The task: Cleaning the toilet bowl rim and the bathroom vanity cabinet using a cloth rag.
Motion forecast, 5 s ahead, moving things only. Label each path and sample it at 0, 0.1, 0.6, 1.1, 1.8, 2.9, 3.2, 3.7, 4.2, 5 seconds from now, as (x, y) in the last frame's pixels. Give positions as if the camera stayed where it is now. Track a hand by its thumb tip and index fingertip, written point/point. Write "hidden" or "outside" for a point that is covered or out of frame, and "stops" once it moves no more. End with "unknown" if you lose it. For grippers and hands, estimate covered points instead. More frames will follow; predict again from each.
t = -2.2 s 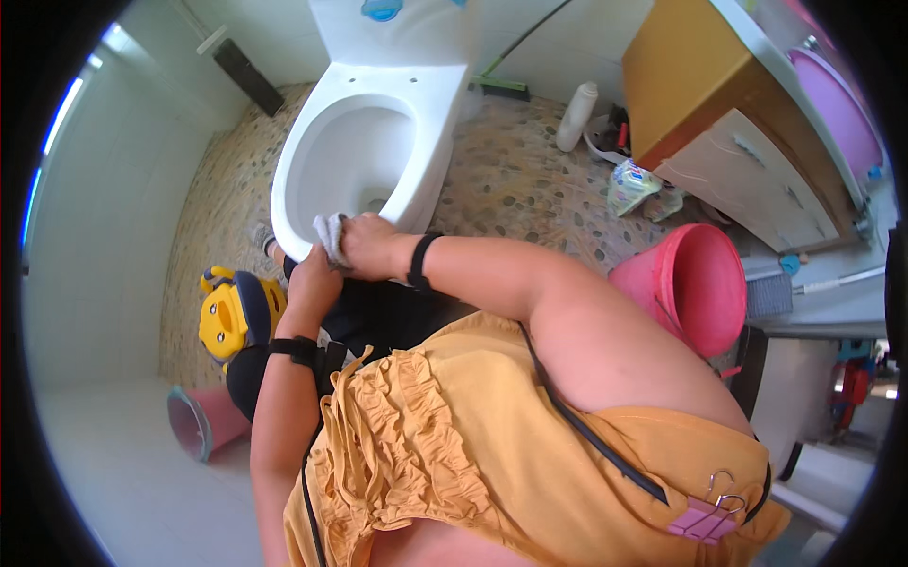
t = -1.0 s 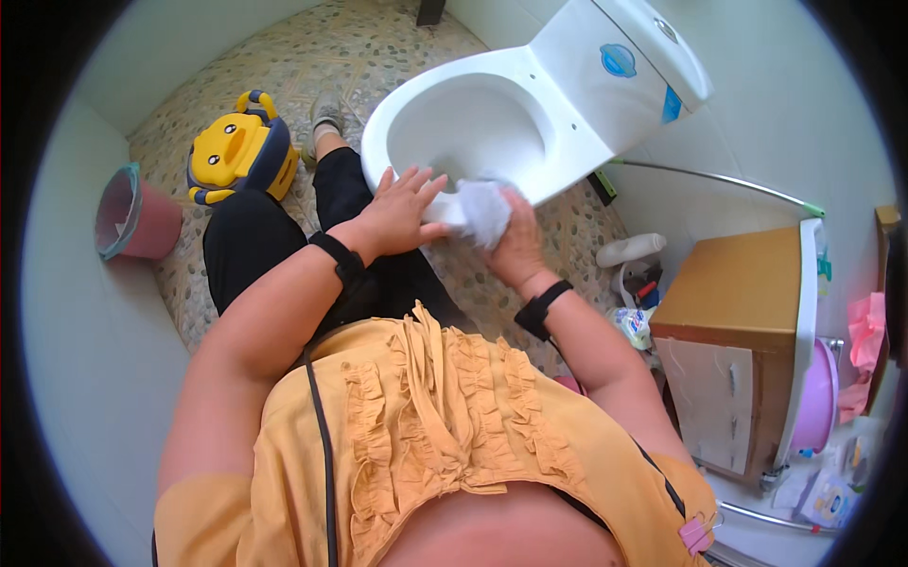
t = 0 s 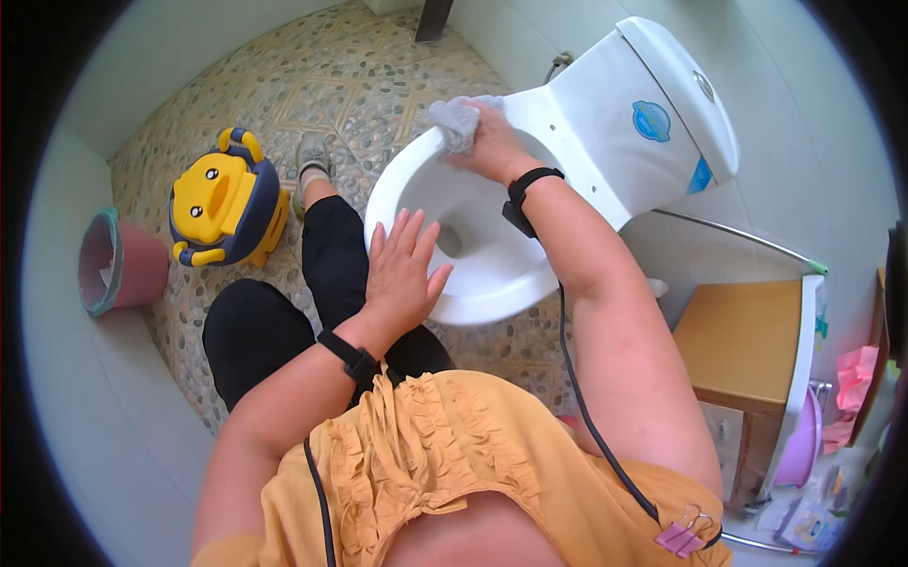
light grey cloth rag: (460, 120) (485, 112) (554, 145) (577, 235) (398, 256) (590, 221) (585, 190) (531, 107) (404, 147) (415, 283)
left hand: (441, 264)/(434, 221) (444, 263)/(438, 223) (437, 265)/(430, 225) (425, 259)/(411, 213) (363, 210)/(368, 200) (443, 311)/(442, 276) (450, 306)/(436, 290) (459, 312)/(446, 290) (460, 308)/(444, 291) (403, 265)/(404, 236)
right hand: (447, 154)/(451, 109) (471, 143)/(478, 100) (545, 163)/(563, 136) (557, 236)/(575, 214) (397, 286)/(401, 260) (571, 240)/(586, 213) (569, 211)/(584, 180) (518, 139)/(530, 105) (421, 159)/(412, 141) (407, 328)/(420, 276)

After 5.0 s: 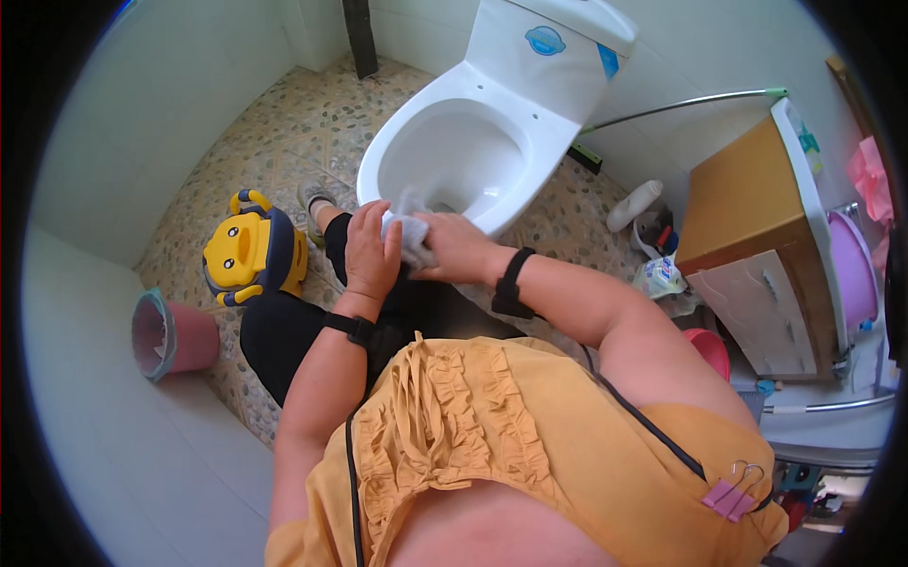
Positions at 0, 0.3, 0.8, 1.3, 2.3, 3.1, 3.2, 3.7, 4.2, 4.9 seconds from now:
light grey cloth rag: (410, 235) (494, 195) (543, 128) (565, 135) (370, 203) (370, 209) (378, 215) (434, 234) (383, 199) (361, 204)
left hand: (391, 219)/(384, 198) (415, 242)/(402, 215) (425, 243)/(415, 219) (429, 244)/(419, 220) (369, 204)/(355, 196) (385, 225)/(386, 235) (401, 236)/(400, 239) (448, 269)/(451, 251) (373, 201)/(376, 199) (369, 212)/(372, 209)
right hand: (416, 273)/(414, 231) (495, 211)/(498, 179) (538, 135)/(552, 123) (547, 134)/(569, 130) (380, 230)/(380, 204) (381, 227)/(383, 202) (399, 240)/(396, 220) (455, 246)/(439, 235) (382, 240)/(380, 215) (371, 223)/(372, 193)

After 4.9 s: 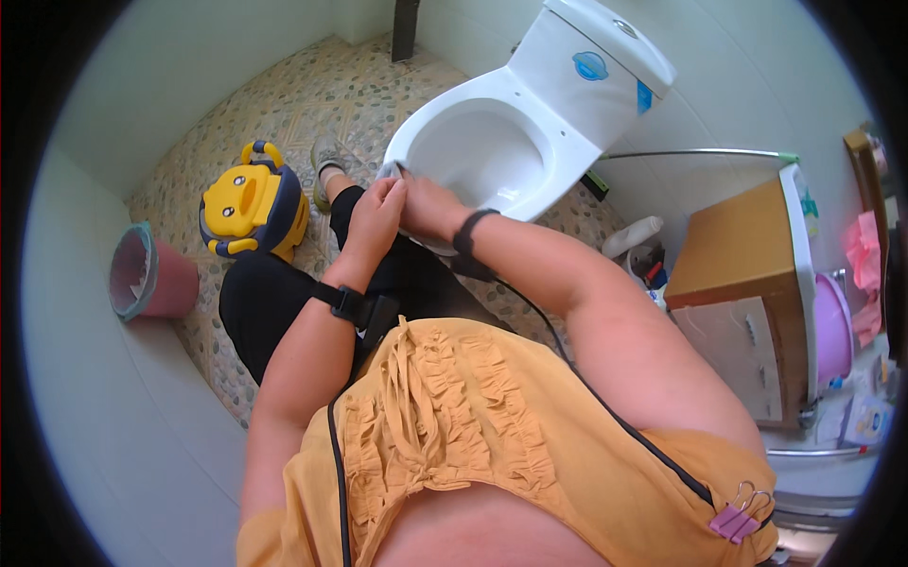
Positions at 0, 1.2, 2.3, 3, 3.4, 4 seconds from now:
light grey cloth rag: (390, 172) (497, 220) (539, 193) (530, 187) (524, 183) (715, 236)
left hand: (403, 179)/(403, 178) (433, 126)/(444, 125) (556, 175)/(557, 181) (680, 224)/(684, 229) (708, 225)/(711, 232) (717, 224)/(724, 208)
right hand: (397, 192)/(403, 163) (513, 223)/(503, 214) (530, 188)/(528, 183) (575, 199)/(571, 192) (591, 199)/(590, 193) (730, 240)/(712, 229)

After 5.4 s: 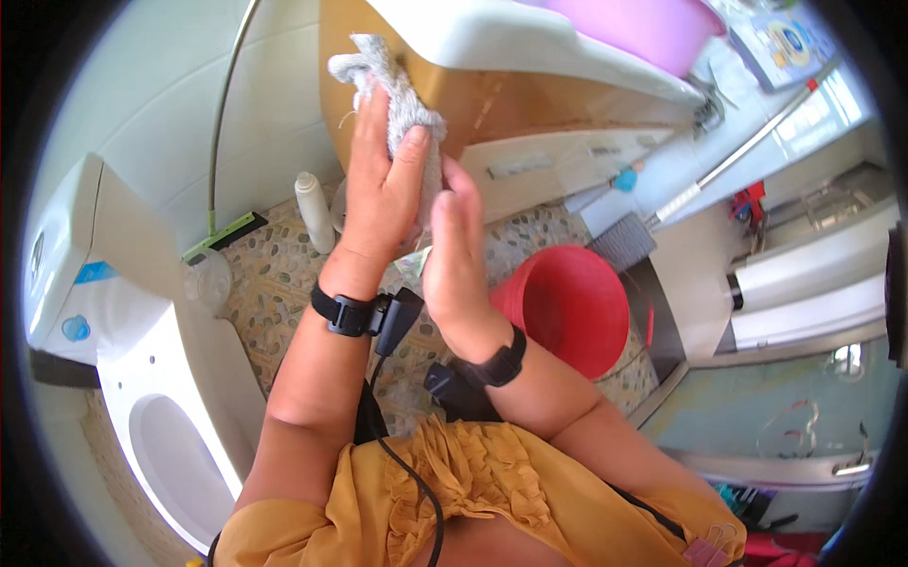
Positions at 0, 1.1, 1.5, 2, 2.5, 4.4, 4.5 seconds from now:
light grey cloth rag: (394, 102) (393, 171) (391, 146) (373, 218) (410, 186) (407, 108) (406, 107)
left hand: (410, 130)/(380, 87) (432, 207)/(411, 172) (386, 135)/(373, 118) (362, 199)/(380, 198) (430, 190)/(408, 148) (424, 104)/(405, 63) (419, 93)/(400, 58)
right hand: (444, 191)/(440, 158) (487, 190)/(469, 161) (471, 189)/(465, 152) (453, 195)/(447, 158) (466, 202)/(457, 162) (481, 252)/(485, 189) (488, 249)/(492, 187)

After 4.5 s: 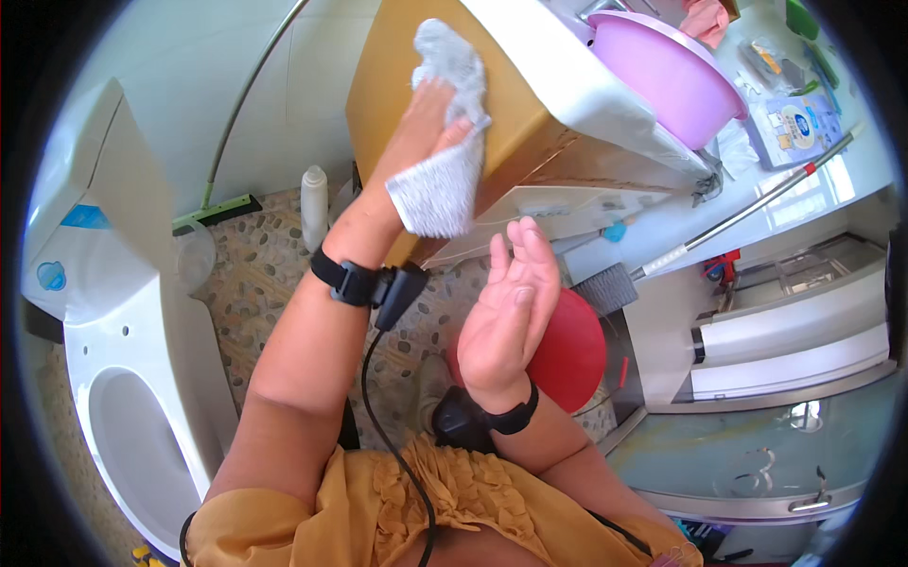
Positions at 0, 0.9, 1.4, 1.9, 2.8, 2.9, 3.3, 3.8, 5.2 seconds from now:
light grey cloth rag: (448, 130) (367, 258) (462, 143) (338, 134) (350, 251) (386, 255) (499, 226) (467, 163) (509, 222)
left hand: (468, 121)/(451, 80) (383, 229)/(390, 226) (482, 155)/(481, 96) (341, 92)/(355, 89) (380, 218)/(386, 187) (397, 262)/(401, 218) (341, 206)/(356, 198) (387, 211)/(411, 205) (407, 217)/(418, 210)
right hand: (521, 287)/(532, 230) (456, 248)/(451, 196) (503, 309)/(521, 245) (490, 291)/(497, 231) (427, 228)/(424, 196) (417, 240)/(399, 198) (538, 225)/(531, 194) (419, 187)/(441, 147) (485, 205)/(513, 204)

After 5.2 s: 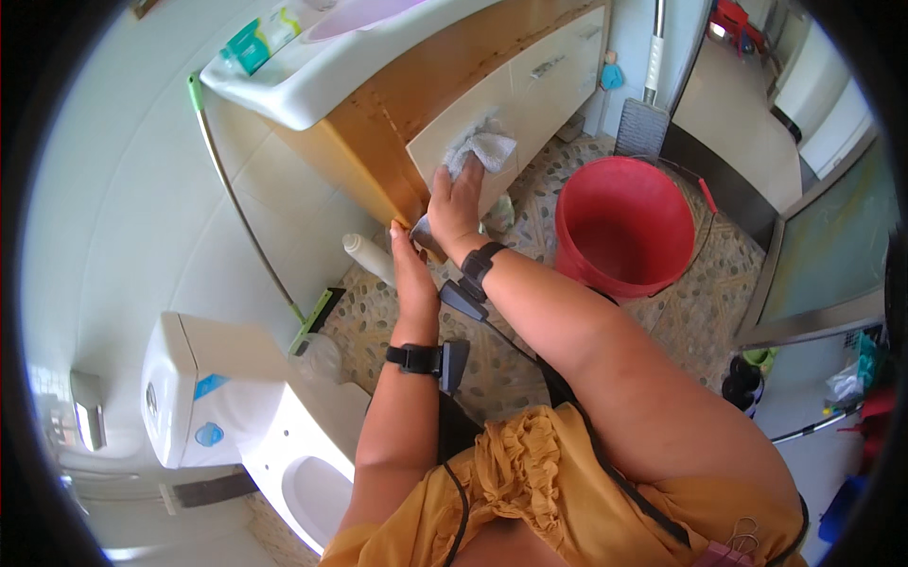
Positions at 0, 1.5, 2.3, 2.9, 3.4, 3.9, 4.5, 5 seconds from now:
light grey cloth rag: (475, 156) (396, 132) (482, 90) (462, 212) (405, 205) (393, 148) (438, 198) (506, 212)
left hand: (396, 221)/(413, 206) (379, 229)/(397, 209) (386, 234)/(395, 214) (392, 229)/(391, 217) (377, 229)/(414, 212) (362, 235)/(394, 214) (378, 222)/(409, 203) (368, 230)/(392, 220)
right hand: (440, 164)/(471, 140) (405, 181)/(402, 135) (475, 76)/(481, 63) (451, 173)/(455, 176) (404, 230)/(406, 208) (402, 178)/(379, 159) (441, 207)/(422, 188) (507, 180)/(501, 163)

